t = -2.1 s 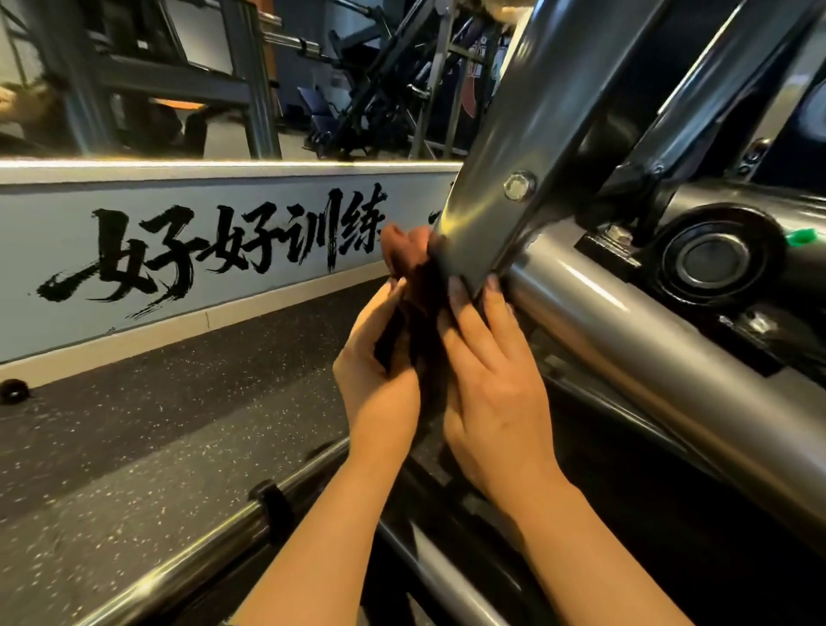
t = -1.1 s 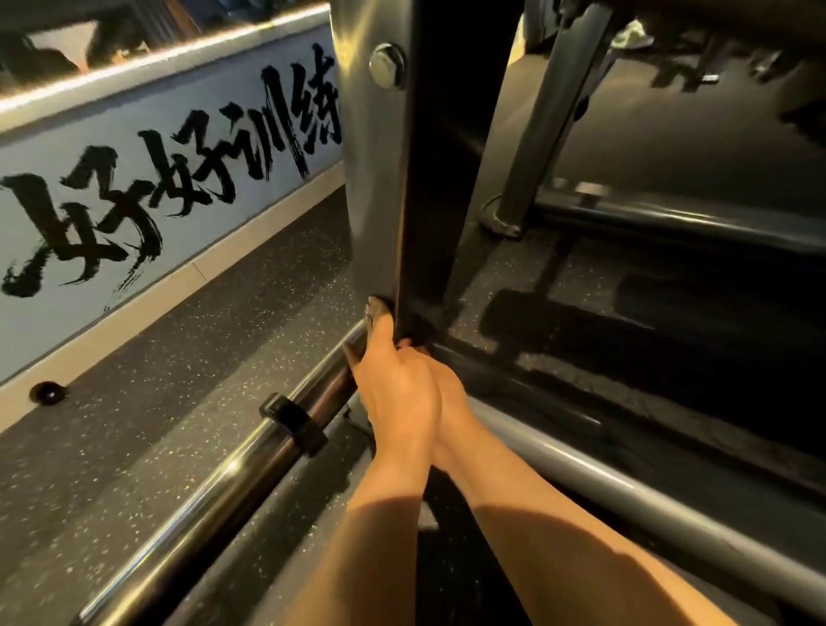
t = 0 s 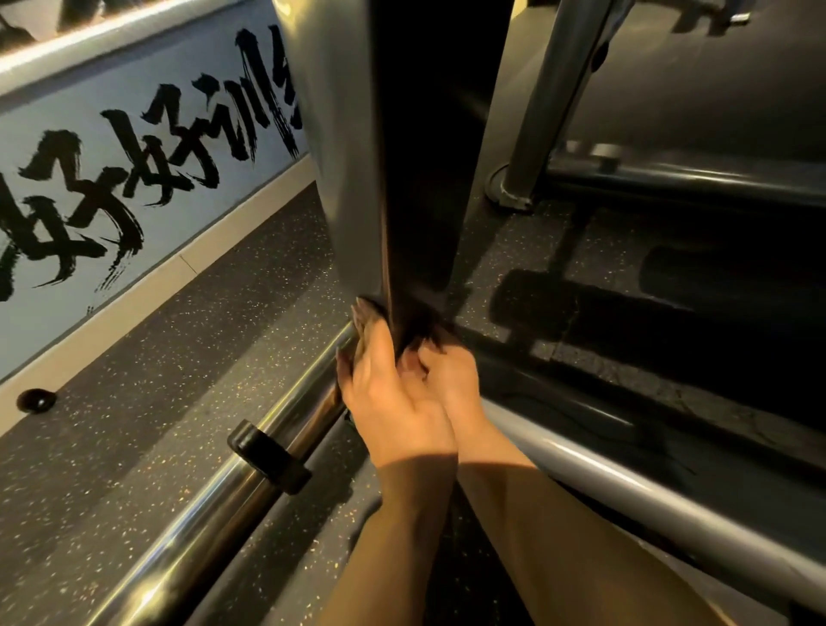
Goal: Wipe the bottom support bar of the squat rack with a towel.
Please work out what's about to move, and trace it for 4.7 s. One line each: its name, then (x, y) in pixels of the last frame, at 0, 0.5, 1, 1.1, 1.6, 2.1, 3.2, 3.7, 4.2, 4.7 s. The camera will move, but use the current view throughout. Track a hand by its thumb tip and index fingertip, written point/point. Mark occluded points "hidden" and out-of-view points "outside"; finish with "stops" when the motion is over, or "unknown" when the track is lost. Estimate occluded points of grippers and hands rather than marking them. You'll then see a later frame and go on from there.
reddish-brown towel: (421, 341) (430, 295) (446, 214) (455, 161) (473, 117) (457, 309) (468, 357) (550, 383) (809, 484) (619, 393)

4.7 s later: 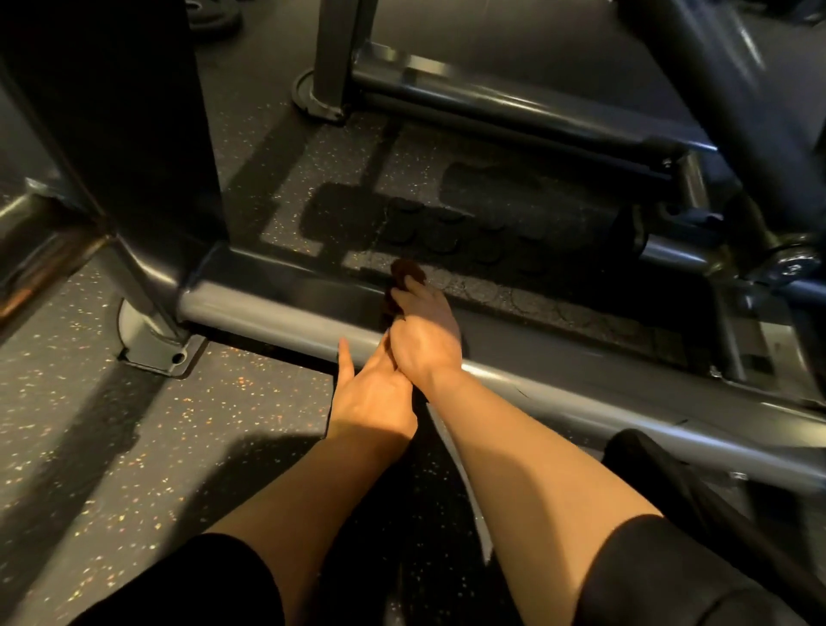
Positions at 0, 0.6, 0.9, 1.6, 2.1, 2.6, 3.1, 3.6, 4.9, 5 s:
reddish-brown towel: (404, 280) (696, 379) (593, 358) (728, 381) (678, 387) (450, 333) (547, 349) (825, 419) outside outside
left hand: (402, 388)/(411, 354) (540, 431)/(572, 365) (552, 429)/(559, 377) (685, 457)/(697, 399) (629, 459)/(653, 404) (431, 402)/(426, 338) (510, 445)/(522, 378) (720, 459)/(762, 405) (751, 464)/(771, 417) (735, 434)/(742, 406)
right hand: (398, 314)/(393, 285) (683, 429)/(683, 381) (568, 409)/(559, 378) (713, 425)/(709, 386) (651, 451)/(655, 413) (435, 412)/(440, 351) (555, 416)/(536, 389) (787, 446)/(765, 430) outside (809, 394)/(799, 376)

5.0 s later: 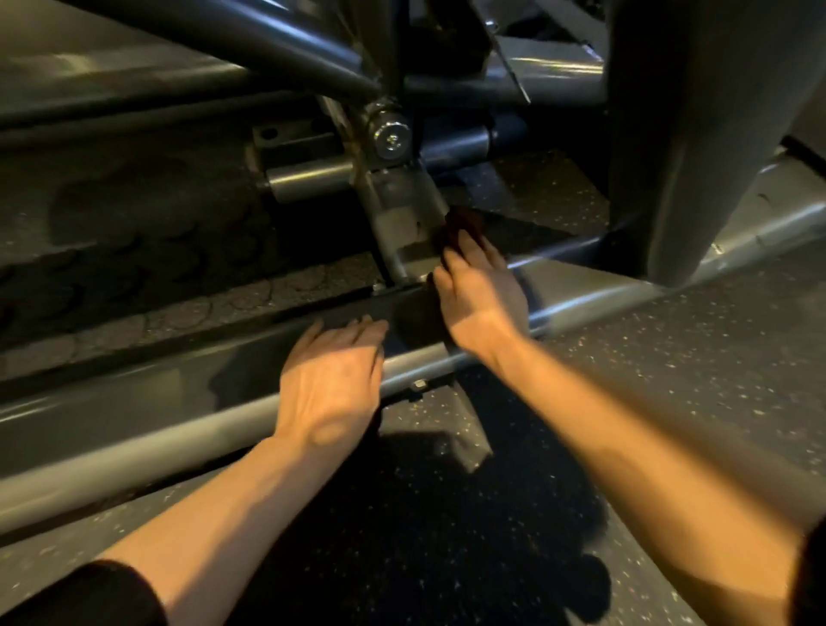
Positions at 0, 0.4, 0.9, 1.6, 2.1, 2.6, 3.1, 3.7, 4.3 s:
reddish-brown towel: (462, 231) (416, 184) (400, 180) (385, 214) (399, 287) (463, 355) (591, 309) (529, 340) (433, 373)
left hand: (384, 353)/(388, 316) (374, 334)/(370, 287) (375, 338)/(370, 285) (374, 340)/(371, 287) (374, 340)/(368, 298) (413, 403)/(434, 337) (463, 378)/(498, 310) (453, 377)/(488, 310) (256, 478)/(245, 387)
right hand: (442, 266)/(443, 248) (406, 217)/(403, 200) (410, 196)/(409, 188) (394, 238)/(386, 213) (422, 319)/(402, 282) (446, 393)/(447, 351) (565, 320)/(590, 301) (508, 363)/(550, 330) (404, 412)/(453, 356)

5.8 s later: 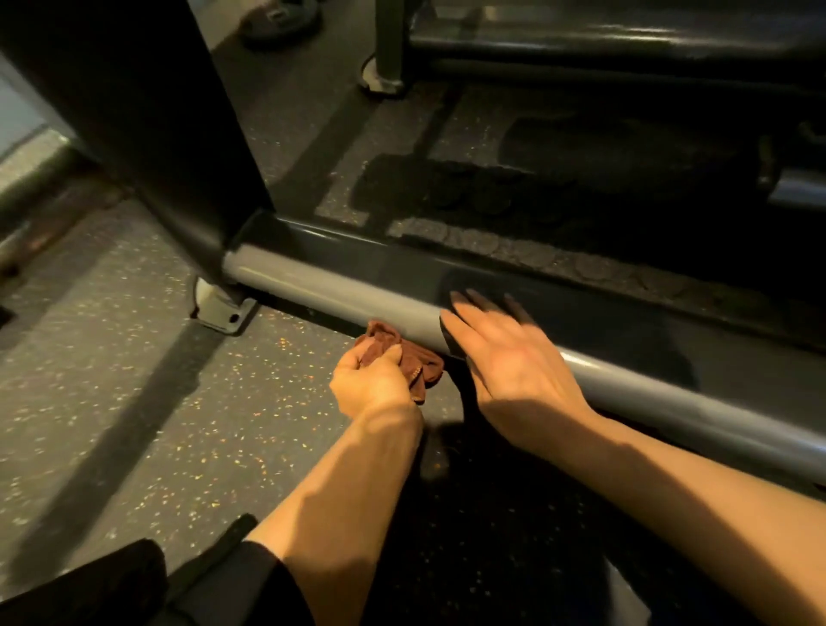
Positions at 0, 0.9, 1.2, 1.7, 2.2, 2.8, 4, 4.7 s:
reddish-brown towel: (404, 358) (264, 293) (327, 307) (532, 250) hidden hidden hidden hidden
left hand: (402, 353)/(380, 339) (265, 300)/(257, 288) (320, 305)/(316, 295) (544, 170)/(523, 167) unknown
right hand: (468, 354)/(438, 298) (373, 330)/(342, 267) (356, 341)/(338, 266) (515, 287)/(523, 189) unknown

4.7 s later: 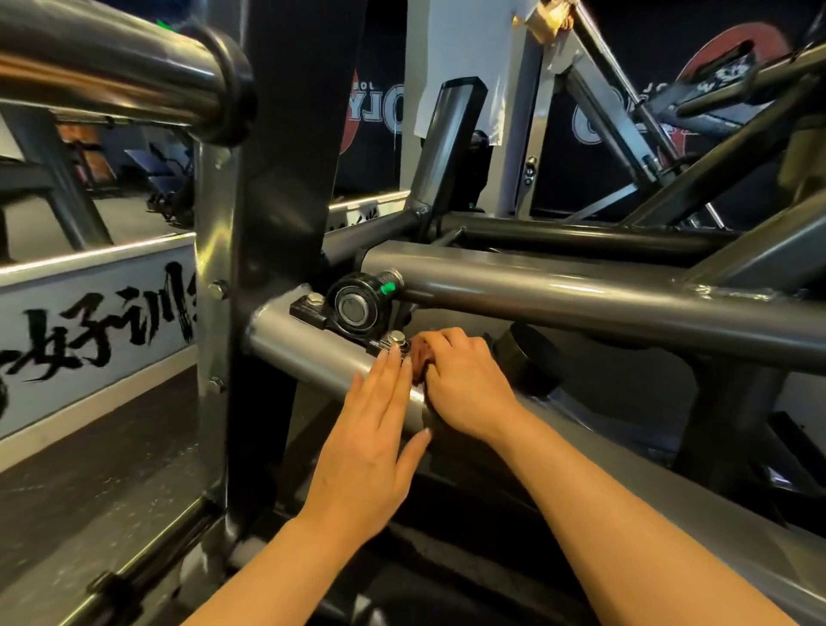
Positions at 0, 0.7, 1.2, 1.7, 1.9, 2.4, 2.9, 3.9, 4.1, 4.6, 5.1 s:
reddish-brown towel: (421, 354) (412, 361) (569, 441) (786, 560) (753, 528) outside (799, 537) (697, 304) (681, 306) (805, 287) (628, 292)
left hand: (426, 427)/(407, 358) (339, 434)/(329, 367) (556, 464)/(554, 408) (657, 527)/(629, 488) (671, 516)/(662, 490) outside/(766, 496) outside/(767, 529) (619, 363)/(657, 279) (628, 358)/(662, 275) (647, 341)/(669, 256) (544, 333)/(548, 239)
right hand: (430, 361)/(418, 331) (426, 368)/(420, 339) (586, 464)/(567, 428) (808, 600)/(799, 554) (768, 561)/(761, 515) outside outside/(783, 533) (712, 335)/(714, 305) (699, 330)/(687, 305) (769, 310)/(782, 305) (634, 296)/(632, 281)

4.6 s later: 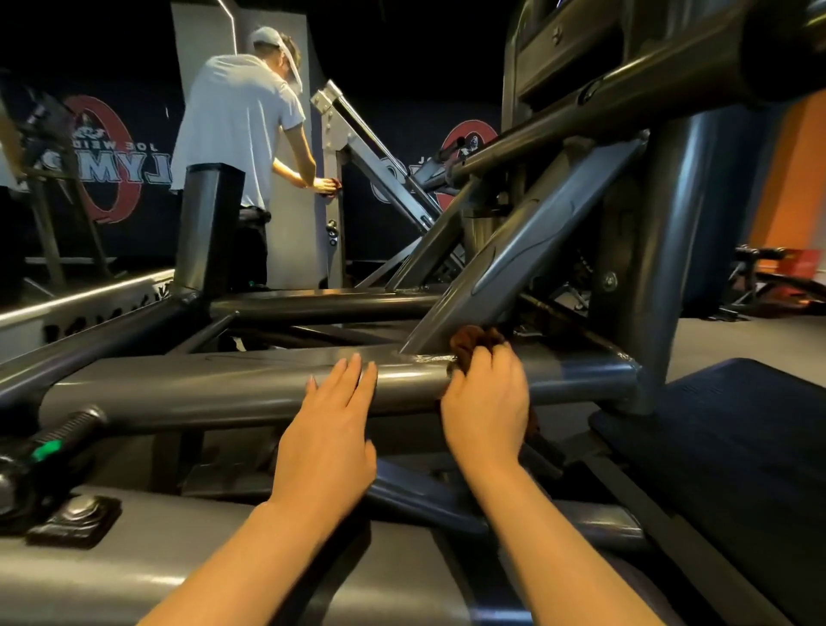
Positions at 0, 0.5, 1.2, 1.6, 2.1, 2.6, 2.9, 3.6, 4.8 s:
reddish-brown towel: (475, 346) (355, 377) (179, 362) (212, 352) (112, 359) (264, 379) (218, 387) (191, 382) (166, 356)
left hand: (375, 421)/(371, 342) (282, 438)/(261, 344) (174, 485)/(140, 394) (169, 470)/(126, 382) (152, 436)/(56, 367) (167, 437)/(163, 369) (163, 364)/(167, 360) (169, 361)/(159, 335) (167, 358)/(141, 345)
right hand: (457, 369)/(468, 361) (357, 381)/(358, 364) (172, 376)/(190, 370) (191, 366)/(211, 362) (99, 381)/(101, 364) (238, 354)/(264, 356) (185, 350)/(206, 345) (176, 352)/(193, 339) (174, 363)/(156, 347)

